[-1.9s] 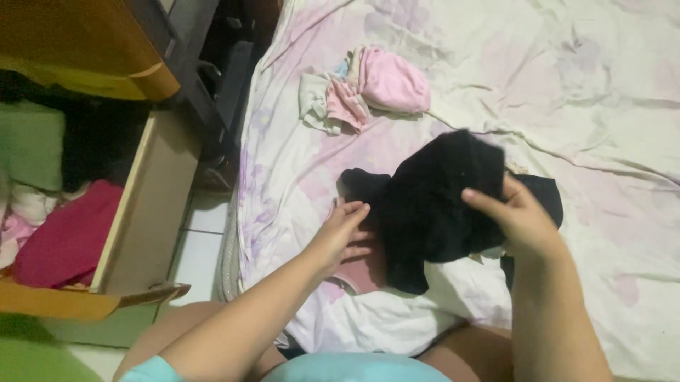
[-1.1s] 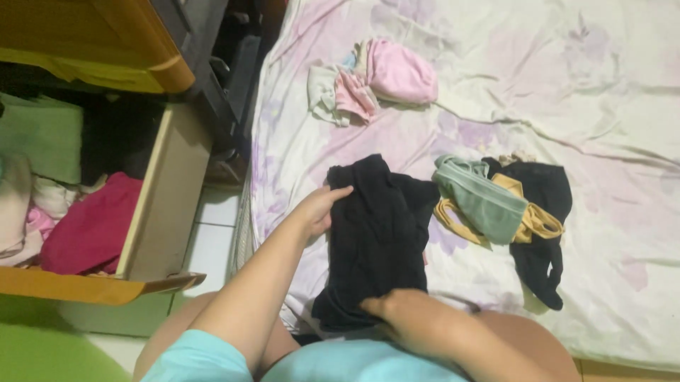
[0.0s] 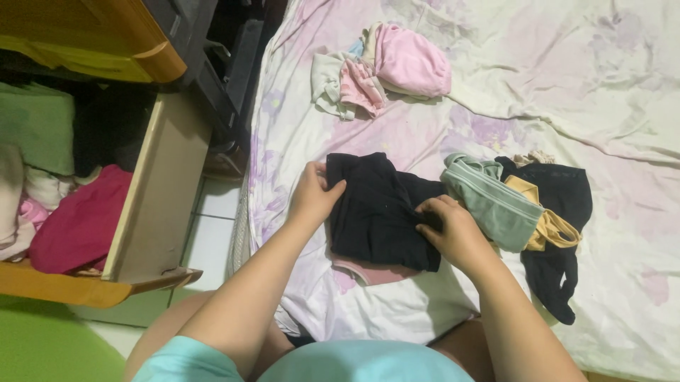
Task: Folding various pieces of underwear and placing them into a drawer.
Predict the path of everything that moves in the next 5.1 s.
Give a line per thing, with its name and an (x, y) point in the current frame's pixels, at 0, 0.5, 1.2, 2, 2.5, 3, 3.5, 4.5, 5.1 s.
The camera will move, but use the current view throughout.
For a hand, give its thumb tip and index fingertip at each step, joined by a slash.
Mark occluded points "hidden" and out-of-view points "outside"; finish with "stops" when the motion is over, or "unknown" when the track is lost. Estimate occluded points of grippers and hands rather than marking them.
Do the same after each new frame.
black underwear shorts: (382, 212) (386, 205) (378, 189) (388, 159) outside outside (78, 132) (94, 136) (107, 125)
left hand: (343, 185)/(322, 169) (343, 180)/(340, 174) (342, 168)/(368, 168) (355, 151)/(319, 125) outside outside (74, 161)/(17, 126) (49, 167)/(21, 145) (59, 167)/(36, 146)
right hand: (419, 231)/(421, 212) (429, 195)/(435, 180) (417, 225)/(403, 184) (416, 134)/(413, 132) outside outside (121, 119)/(132, 104) (152, 119)/(122, 87) (152, 153)/(163, 138)

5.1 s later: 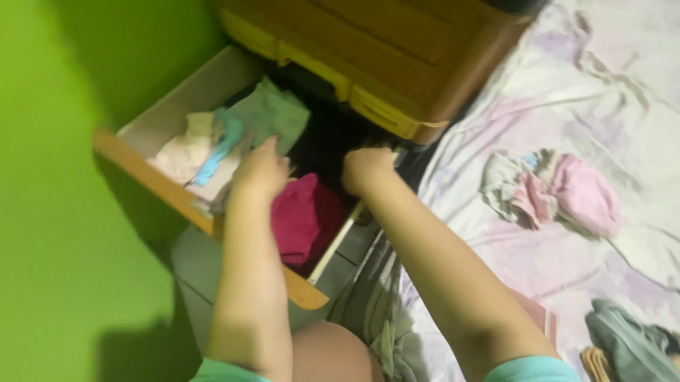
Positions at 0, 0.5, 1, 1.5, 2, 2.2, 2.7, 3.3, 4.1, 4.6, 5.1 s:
left hand: (285, 160)/(275, 137) (372, 168)/(366, 123) (519, 339)/(513, 303) (488, 335)/(472, 300) (495, 341)/(489, 299) (498, 337)/(492, 298) (544, 350)/(541, 342) (507, 289)/(498, 284) (520, 301)/(515, 269) (375, 226)/(370, 217) (392, 210)/(382, 218)
right hand: (346, 177)/(354, 167) (573, 370)/(580, 332) outside (610, 377)/(610, 366) (588, 342)/(591, 337) (579, 340)/(581, 338) (534, 344)/(523, 346) (521, 348)/(503, 334) (514, 361)/(524, 330) stops

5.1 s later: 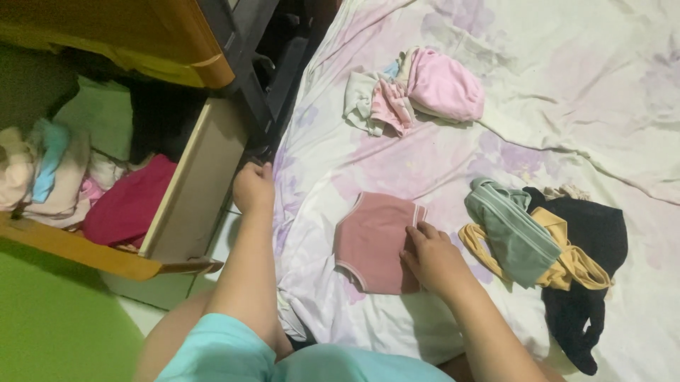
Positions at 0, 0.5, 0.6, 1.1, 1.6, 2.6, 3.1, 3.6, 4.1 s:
left hand: (269, 165)/(264, 176) (287, 70)/(288, 69) (280, 75)/(281, 69) (281, 71)/(281, 67) (288, 79)/(285, 79) (271, 169)/(272, 169) (271, 180)/(269, 173) (278, 183)/(277, 181) (281, 199)/(275, 185)
right hand: (405, 255)/(410, 227) (410, 259)/(413, 229) (408, 259)/(411, 230) (410, 253)/(409, 227) (411, 253)/(409, 230) (410, 253)/(409, 230) (409, 252)/(410, 230) (411, 251)/(412, 228) (433, 243)/(436, 220)

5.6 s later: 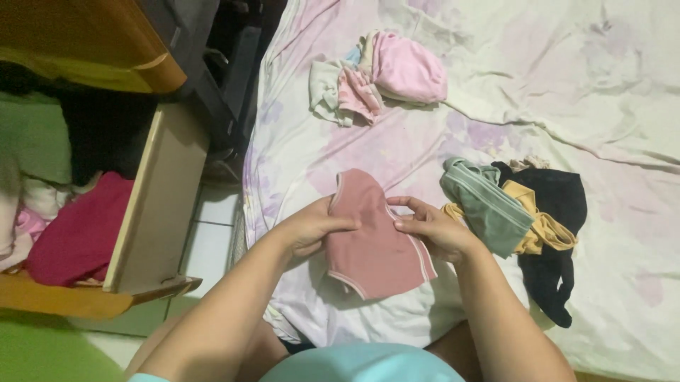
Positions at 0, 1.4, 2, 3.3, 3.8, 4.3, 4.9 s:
dusty rose underwear with striped waistband: (374, 239) (356, 232) stops
pink patterned and pale green underwear bundle: (345, 93) (336, 83) (337, 130) hidden (334, 135) stops
light pink folded underwear: (409, 69) (409, 69) (409, 69) (283, 151) (212, 115) outside outside
left hand: (356, 223)/(363, 200) (315, 207)/(299, 189) (312, 207)/(299, 189) (214, 130)/(282, 113) (60, 94)/(168, 79) outside outside
right hand: (396, 225)/(386, 204) (349, 87)/(352, 57) (342, 162)/(331, 123) (300, 220)/(277, 165) (238, 73)/(233, 51) outside outside

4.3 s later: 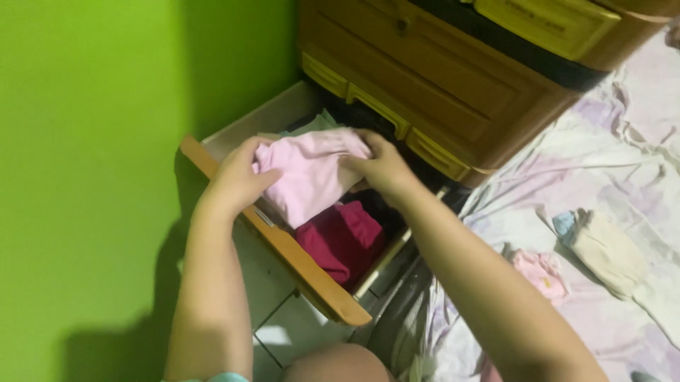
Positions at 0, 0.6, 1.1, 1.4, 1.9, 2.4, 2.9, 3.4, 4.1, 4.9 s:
light pink folded underwear: (311, 172) (281, 149) (262, 167) (257, 155) stops
cream folded underwear: (609, 253) (609, 253) (609, 253) (609, 253) (609, 253) (612, 253) (649, 258) (446, 241) (320, 135) (318, 138)
left hand: (283, 172)/(276, 141) (253, 154)/(245, 130) (284, 170)/(265, 139) (282, 168)/(256, 143) (480, 331)/(497, 285) (469, 337)/(483, 304) (481, 289)/(490, 286) (413, 216)/(409, 207) (314, 136)/(295, 97) (354, 146)/(347, 142)
right hand: (342, 159)/(351, 131) (304, 133)/(315, 109) (323, 203)/(321, 167) (395, 246)/(391, 215) (569, 265)/(611, 244) (592, 267)/(597, 264) (629, 284)/(626, 272) (492, 294)/(488, 235) (351, 272)/(354, 238) (512, 222)/(527, 204)

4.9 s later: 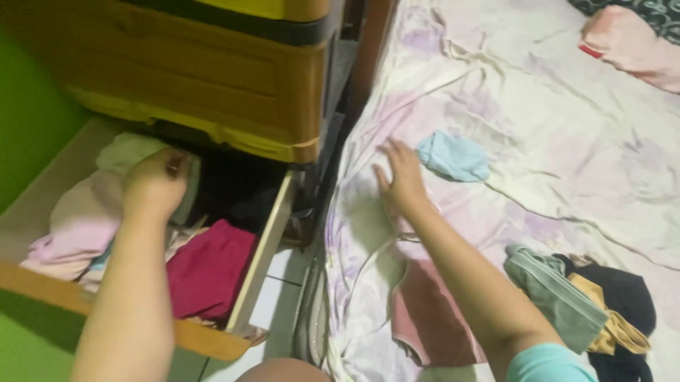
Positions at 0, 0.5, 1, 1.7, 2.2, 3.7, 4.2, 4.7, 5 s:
pink patterned and pale green underwear bundle: (404, 225) (404, 225) (404, 225) (404, 225) (404, 225) (404, 229) (67, 206) (53, 212) (106, 245)
light blue folded underwear: (454, 157) (455, 157) (443, 154) (119, 217) (85, 204) (15, 262) stops
left hand: (189, 158)/(183, 156) (236, 159)/(232, 148) (338, 171)/(376, 197) (132, 190)/(132, 186) (129, 187)/(90, 157) (403, 208)/(394, 187) (62, 196)/(48, 157) (81, 230)/(62, 188) (246, 244)/(224, 178)
right hand: (376, 169)/(380, 147) (442, 167)/(443, 157) (459, 166)/(460, 151) (213, 243)/(200, 209) (160, 274)/(144, 249) (405, 241)/(395, 207) (131, 222)/(145, 189) (209, 296)/(187, 268) (398, 318)/(390, 300)

